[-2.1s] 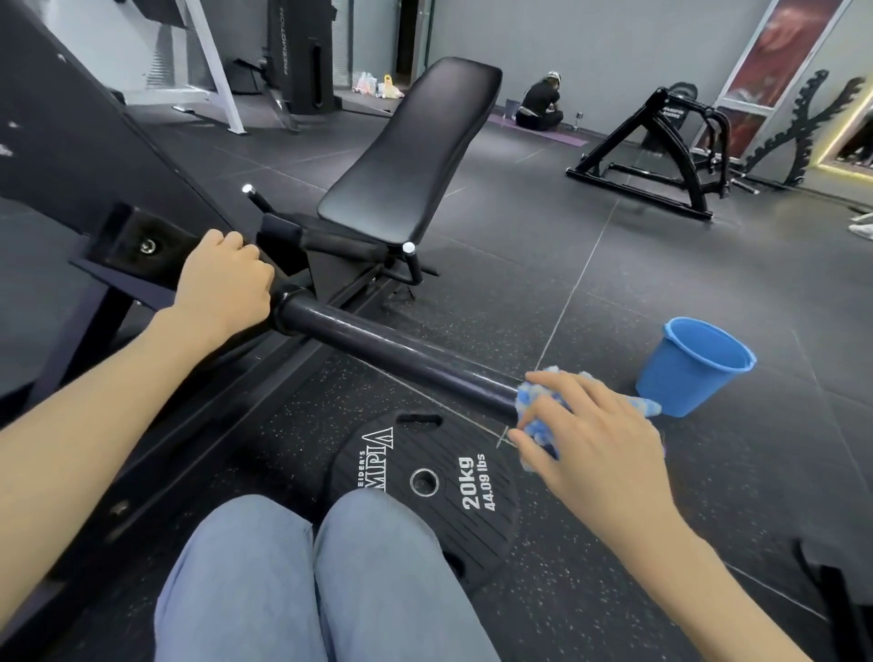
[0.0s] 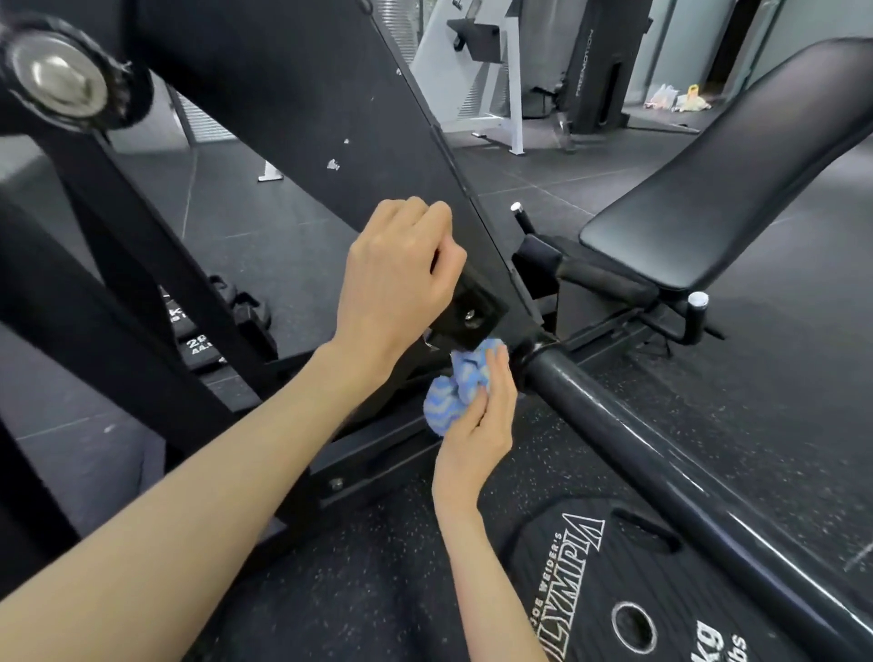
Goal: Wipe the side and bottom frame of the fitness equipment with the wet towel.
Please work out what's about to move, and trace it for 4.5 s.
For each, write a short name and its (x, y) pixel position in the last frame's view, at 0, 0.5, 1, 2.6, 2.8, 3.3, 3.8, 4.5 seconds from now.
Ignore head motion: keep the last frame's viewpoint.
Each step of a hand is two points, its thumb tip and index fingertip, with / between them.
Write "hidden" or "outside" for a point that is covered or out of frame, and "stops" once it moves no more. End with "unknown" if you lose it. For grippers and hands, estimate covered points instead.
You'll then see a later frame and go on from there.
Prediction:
blue and white striped towel: hidden hidden (478, 355) (441, 374) (442, 353) (425, 302) (425, 272) (414, 301)
left hand: (434, 226)/(430, 245) (430, 231)/(426, 245) (423, 213)/(438, 225) (329, 442)/(331, 429) (344, 415)/(347, 400) (329, 419)/(332, 412) (339, 414)/(337, 401) (360, 365)/(370, 359)

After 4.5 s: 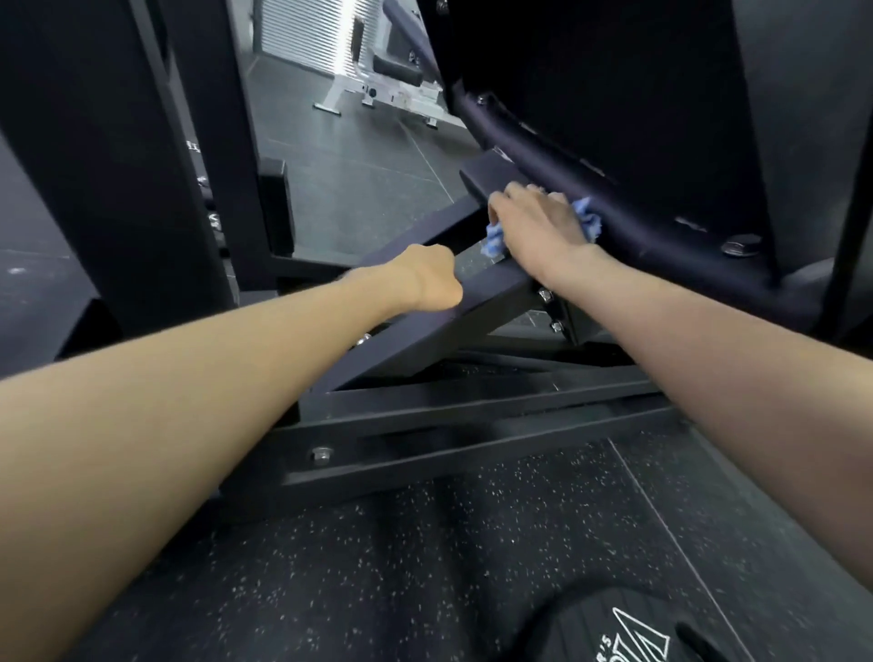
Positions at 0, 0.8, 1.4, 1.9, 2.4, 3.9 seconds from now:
blue and white striped towel: (543, 227) (509, 167) (504, 162) (476, 158) (499, 165) (653, 181)
left hand: (439, 284)/(450, 283) (520, 289)/(474, 270) (493, 249)/(487, 264) (440, 239)/(430, 223) (443, 237)/(430, 224) (635, 166)/(640, 128)
right hand: (508, 224)/(501, 204) (489, 147)/(495, 144) (485, 151)/(494, 139) (462, 159)/(455, 150) (475, 162)/(479, 149) (614, 239)/(691, 127)

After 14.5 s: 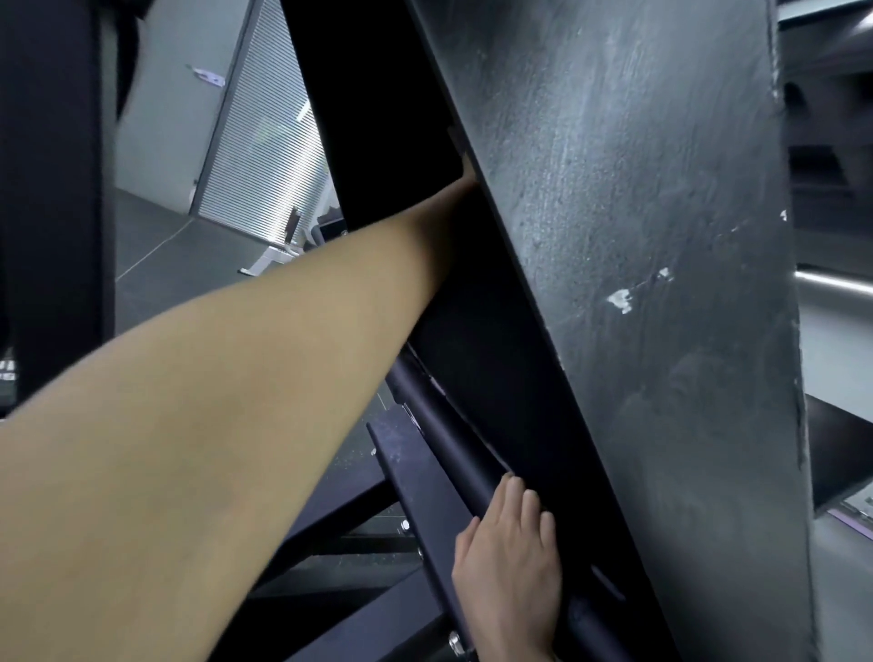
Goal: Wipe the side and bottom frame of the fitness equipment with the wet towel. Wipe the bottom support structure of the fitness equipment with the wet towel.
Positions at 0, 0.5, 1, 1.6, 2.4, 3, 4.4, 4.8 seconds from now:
blue and white striped towel: hidden hidden (520, 334) (467, 526) (407, 455) (450, 545) hidden outside

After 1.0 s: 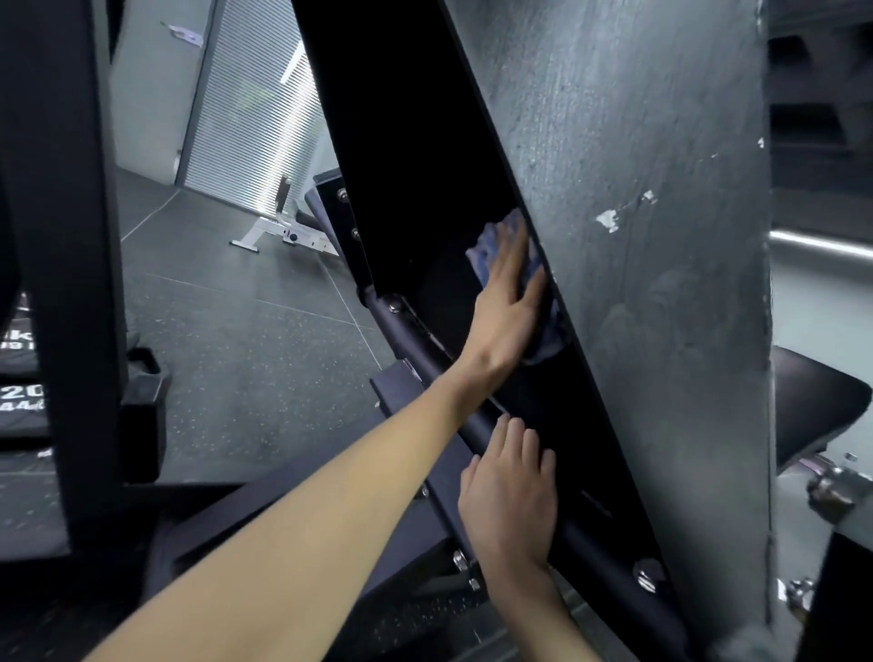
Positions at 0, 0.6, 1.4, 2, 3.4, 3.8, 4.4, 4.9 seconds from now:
blue and white striped towel: (516, 284) (468, 457) (409, 404) (453, 478) hidden outside (329, 652) outside
left hand: (546, 350)/(523, 330) (469, 488)/(501, 447) (345, 535)/(347, 524) (347, 528)/(324, 541) unknown
right hand: (479, 478)/(508, 438) (472, 461)/(479, 427) (386, 414)/(385, 383) (432, 514)/(426, 511) unknown

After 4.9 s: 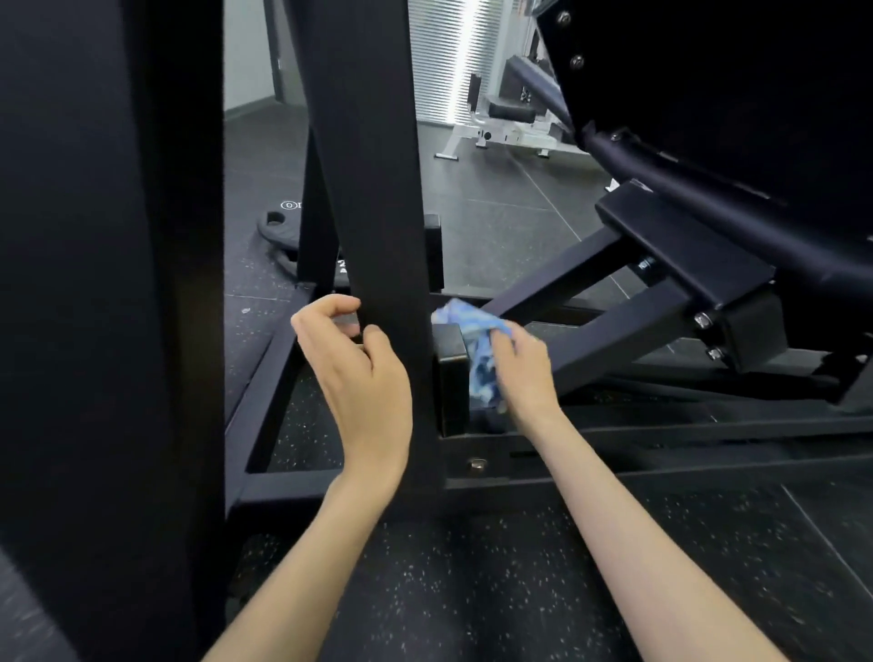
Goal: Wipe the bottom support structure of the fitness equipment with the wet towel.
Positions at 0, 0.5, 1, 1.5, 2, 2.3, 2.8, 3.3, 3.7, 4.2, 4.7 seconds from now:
blue and white striped towel: (476, 348) (429, 317) (369, 209) outside outside outside (387, 1) (430, 458) (479, 491) (602, 422) (571, 421)
left hand: (368, 332)/(359, 301) (329, 331)/(352, 280) (310, 343)/(295, 277) (319, 333)/(307, 278) (328, 283)/(319, 235) (320, 268)/(310, 214) (283, 312)/(295, 276) (362, 361)/(361, 335) (415, 356)/(387, 335) (410, 356)/(391, 338) (403, 337)/(400, 343)
right hand: (495, 333)/(475, 335) (453, 369)/(434, 311) (398, 245)/(351, 214) (411, 33)/outside (342, 14)/outside outside (334, 52)/(301, 21) (420, 488)/(392, 468) (484, 513)/(457, 494) (597, 435)/(589, 420) (569, 438)/(554, 419)

